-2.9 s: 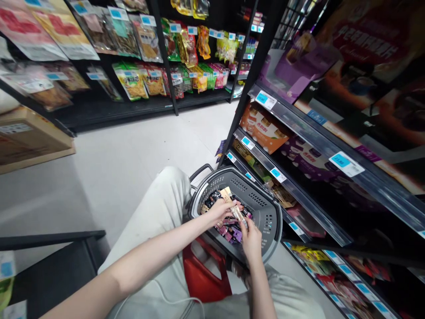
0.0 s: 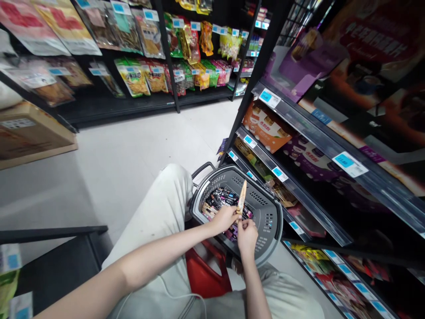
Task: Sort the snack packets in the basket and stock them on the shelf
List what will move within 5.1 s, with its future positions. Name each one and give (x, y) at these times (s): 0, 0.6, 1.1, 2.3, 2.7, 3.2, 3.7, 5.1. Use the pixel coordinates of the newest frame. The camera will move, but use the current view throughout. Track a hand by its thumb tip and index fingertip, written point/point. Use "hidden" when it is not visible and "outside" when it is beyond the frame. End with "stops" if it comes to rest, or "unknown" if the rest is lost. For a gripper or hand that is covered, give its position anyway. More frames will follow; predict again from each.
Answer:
beige stick snack packet: (241, 201) (242, 207) (245, 208) (252, 211) (254, 224) (257, 231) (258, 235) (225, 215)
left hand: (240, 217)/(240, 218) (240, 225)/(240, 226) (238, 221)/(242, 225) (244, 236)/(251, 230) (243, 247)/(247, 245) (242, 253)/(247, 252) (240, 248)/(244, 249) (227, 200)/(222, 197)
right hand: (241, 221)/(242, 222) (240, 224)/(239, 229) (240, 224)/(241, 228) (254, 219)/(248, 222) (258, 219)/(255, 219) (266, 218)/(265, 218) (278, 222)/(277, 222) (230, 218)/(230, 219)

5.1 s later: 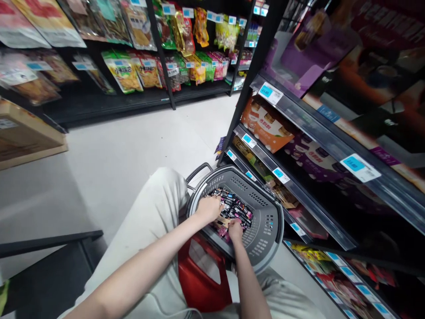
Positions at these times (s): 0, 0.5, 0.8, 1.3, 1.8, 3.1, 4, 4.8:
beige stick snack packet: hidden hidden hidden hidden (265, 213) (250, 229) (239, 247) (244, 242)
left hand: (225, 206)/(220, 202) (224, 211)/(222, 208) (224, 216)/(222, 209) (222, 212)/(220, 206) (240, 216)/(239, 197) (241, 224)/(241, 215) (243, 255)/(244, 252) (244, 242)/(250, 234)
right hand: (229, 223)/(229, 223) (283, 199)/(286, 197) unknown

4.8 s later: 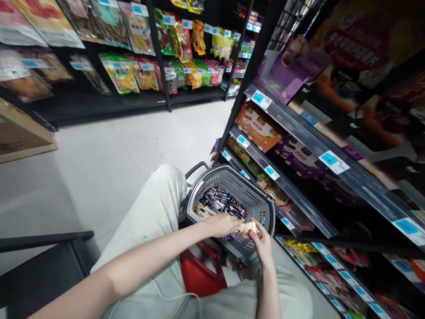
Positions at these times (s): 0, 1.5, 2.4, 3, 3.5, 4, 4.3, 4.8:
beige stick snack packet: (239, 229) (235, 229) (236, 221) (233, 228) (230, 230) (230, 236) (236, 234) (232, 232)
left hand: (239, 228)/(244, 222) (237, 226)/(236, 226) (238, 220)/(236, 219) (238, 222)/(241, 219) (242, 218)/(244, 215) (239, 215)/(238, 216) (240, 210)/(238, 211) (238, 210)/(234, 212)
right hand: (250, 230)/(251, 217) (245, 227)/(243, 226) (243, 223)/(244, 224) (243, 223)/(244, 223) (246, 223)/(244, 224) (241, 222)/(242, 218) (239, 225)/(240, 220) (231, 230)/(230, 229)

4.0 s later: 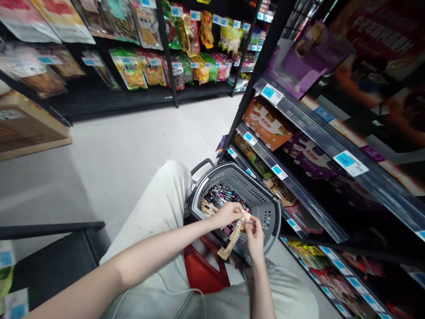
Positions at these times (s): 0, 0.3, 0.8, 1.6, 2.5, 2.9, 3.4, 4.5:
beige stick snack packet: (234, 236) (240, 234) (237, 232) (235, 213) (237, 214) (246, 219) (227, 235) (253, 221)
left hand: (244, 215)/(243, 216) (246, 210)/(244, 211) (243, 210)/(239, 211) (237, 195)/(234, 197) (234, 205)/(234, 198) (230, 218)/(234, 212) (246, 235)/(245, 238) (239, 220)/(241, 219)
right hand: (246, 222)/(248, 218) (244, 226)/(245, 220) (236, 230)/(234, 229) (233, 230)/(231, 227) (243, 235)/(239, 224) (258, 224)/(255, 221) (250, 223)/(246, 227) (275, 230)/(276, 228)

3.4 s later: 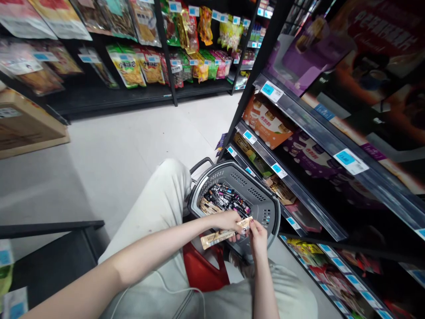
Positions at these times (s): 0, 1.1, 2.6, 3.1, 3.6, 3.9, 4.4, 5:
beige stick snack packet: (227, 233) (253, 219) (214, 191) (214, 190) hidden hidden hidden hidden
beige stick snack packet: hidden hidden hidden hidden (257, 204) (249, 215) (246, 219) (248, 219)
left hand: (245, 234)/(245, 236) (239, 218)/(241, 218) (220, 204)/(222, 203) (217, 200)/(220, 199) (241, 207)/(245, 192) (239, 211)/(243, 204) (239, 206)/(240, 207) (237, 209)/(239, 205)
right hand: (250, 221)/(246, 225) (275, 228)/(276, 227) (277, 186)/(279, 183) (276, 184)/(278, 183) (278, 211)/(281, 207) (267, 229)/(269, 220) (266, 233)/(262, 227) (267, 229)/(262, 230)

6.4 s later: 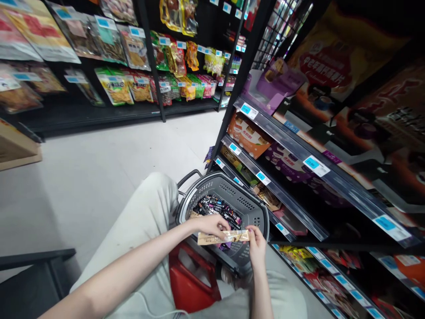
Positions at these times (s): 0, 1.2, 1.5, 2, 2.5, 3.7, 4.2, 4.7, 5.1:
beige stick snack packet: (224, 237) (222, 250) (221, 250) (228, 230) (225, 213) (228, 230) (224, 233) (221, 233) (218, 239)
left hand: (223, 241)/(229, 236) (230, 248)/(230, 246) (230, 247)/(231, 244) (233, 225)/(232, 221) (226, 205)/(224, 204) (221, 235)/(225, 232) (228, 236)/(230, 238) (227, 242)/(227, 241) (225, 248)/(226, 246)
right hand: (251, 229)/(246, 228) (250, 226)/(238, 227) (243, 230)/(241, 232) (231, 232)/(229, 229) (221, 235)/(224, 236) (245, 228)/(247, 225) (246, 226)/(244, 226) (238, 227)/(239, 226) (239, 227)/(236, 227)

